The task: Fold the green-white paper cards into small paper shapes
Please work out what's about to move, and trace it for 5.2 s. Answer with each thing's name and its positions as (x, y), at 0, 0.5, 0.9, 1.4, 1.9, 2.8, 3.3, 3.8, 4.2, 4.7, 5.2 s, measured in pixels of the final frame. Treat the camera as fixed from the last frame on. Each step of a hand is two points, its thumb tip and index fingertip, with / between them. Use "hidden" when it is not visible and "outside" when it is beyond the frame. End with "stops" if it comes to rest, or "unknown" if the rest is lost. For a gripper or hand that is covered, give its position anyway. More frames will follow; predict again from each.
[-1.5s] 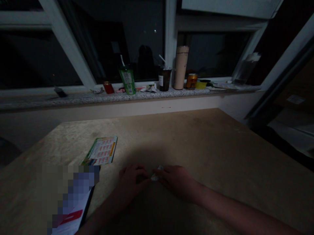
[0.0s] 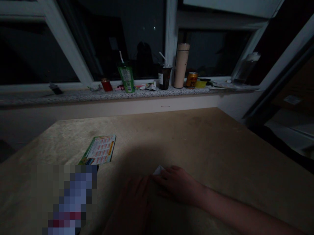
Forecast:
small folded green-white paper card: (158, 172) (158, 171) (158, 171) (161, 174) (161, 174) (165, 170) (164, 168) (163, 171) stops
left hand: (146, 199)/(151, 184) (143, 203)/(149, 185) (150, 197)/(153, 183) (152, 182)/(156, 178) (160, 181)/(160, 170) (165, 181)/(166, 168) (170, 185)/(170, 168) (166, 177)/(168, 166) (161, 172)/(164, 162) (159, 168)/(164, 162) (165, 177)/(166, 167)
right hand: (157, 195)/(151, 178) (157, 194)/(151, 178) (159, 185)/(151, 177) (167, 183)/(169, 173) (170, 180)/(169, 178) (164, 178)/(163, 160) (163, 176)/(159, 167) (168, 169)/(162, 160) (170, 170)/(161, 162) (169, 171)/(160, 172) (166, 169)/(168, 171)

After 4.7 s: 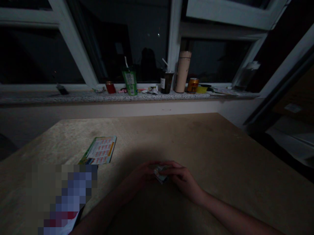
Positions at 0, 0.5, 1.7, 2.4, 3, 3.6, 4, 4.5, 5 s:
small folded green-white paper card: (161, 174) (160, 172) (165, 177) (167, 181) (168, 182) (169, 182) (165, 179) (163, 179) (162, 180)
left hand: (158, 171)/(163, 165) (164, 181)/(165, 170) (169, 186)/(167, 192) (170, 191)/(168, 196) (172, 190)/(167, 199) (170, 188)/(167, 195) (169, 184)/(167, 189) (163, 172)/(164, 182) (165, 179)/(165, 184)
right hand: (168, 174)/(158, 175) (164, 172)/(167, 174) (161, 173)/(163, 181) (163, 170)/(167, 181) (160, 173)/(167, 180) (165, 167)/(172, 179) (165, 167)/(169, 178) (164, 172)/(168, 185) (164, 173)/(172, 185)

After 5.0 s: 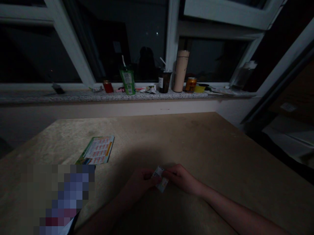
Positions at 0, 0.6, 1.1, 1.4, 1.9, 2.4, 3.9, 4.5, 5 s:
left hand: (163, 178)/(163, 183) (159, 172)/(162, 181) (155, 176)/(154, 181) (160, 203)/(160, 179) (158, 196)/(161, 181) (155, 192)/(162, 185) (159, 183)/(159, 185) (159, 181)/(157, 180) (154, 177)/(155, 173)
right hand: (162, 172)/(170, 184) (162, 171)/(170, 182) (161, 178)/(164, 175) (161, 176)/(157, 171) (164, 192)/(157, 170) (167, 187)/(166, 183) (165, 186)/(163, 185) (162, 176)/(163, 176) (164, 175)/(163, 176)

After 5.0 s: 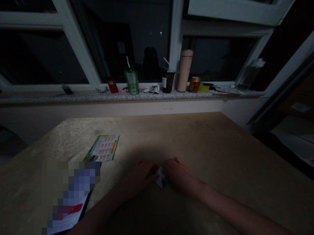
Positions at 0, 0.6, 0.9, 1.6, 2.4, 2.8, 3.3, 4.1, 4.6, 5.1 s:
small folded green-white paper card: (161, 178) (160, 173) (160, 171) (161, 173) (163, 175) stops
left hand: (157, 175)/(158, 171) (157, 185)/(162, 174) (172, 212)/(166, 182) (172, 210)/(164, 180) (173, 213)/(166, 177) (174, 214)/(166, 176) (173, 212)/(164, 178) (172, 232)/(164, 179) (173, 228)/(165, 179) (169, 222)/(165, 180)
right hand: (166, 174)/(166, 175) (166, 173)/(166, 174) (166, 173)/(166, 173) (166, 172)/(165, 173) (166, 171)/(167, 173) (168, 176)/(171, 175) (169, 177)/(173, 171) (166, 176)/(171, 174) stops

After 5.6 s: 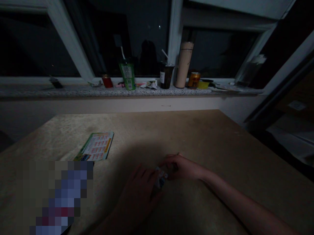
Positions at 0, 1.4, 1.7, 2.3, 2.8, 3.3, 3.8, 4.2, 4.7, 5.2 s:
small folded green-white paper card: (161, 178) (156, 176) (154, 178) (155, 180) (157, 180) (158, 182) (159, 175) stops
left hand: (160, 190)/(161, 175) (158, 184)/(159, 167) (156, 182)/(154, 173) (150, 186)/(152, 177) (152, 187)/(152, 184) (157, 195)/(158, 182) (156, 178)/(157, 179) (156, 178)/(156, 180) (154, 179)/(154, 173) (153, 179)/(153, 178)
right hand: (168, 181)/(159, 168) (160, 176)/(156, 170) (160, 180)/(157, 176) (164, 192)/(159, 178) (165, 186)/(162, 182) (166, 192)/(164, 183) (160, 182)/(165, 180) (163, 182)/(165, 179) (162, 176)/(164, 178) (163, 176)/(164, 178)

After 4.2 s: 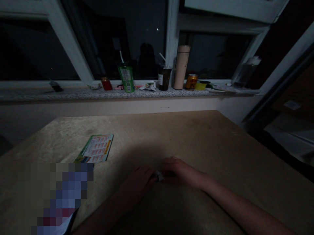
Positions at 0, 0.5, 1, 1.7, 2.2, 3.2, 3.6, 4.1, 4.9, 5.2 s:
left hand: (155, 179)/(156, 181) (154, 180)/(153, 173) (153, 179)/(153, 179) (149, 176)/(150, 176) (142, 177)/(147, 176) (160, 208)/(162, 185) (157, 207)/(162, 186) (158, 206)/(161, 185) (159, 207)/(162, 185) (157, 204)/(161, 184)
right hand: (163, 183)/(165, 180) (161, 176)/(163, 179) (162, 176)/(164, 179) (162, 174)/(162, 175) stops

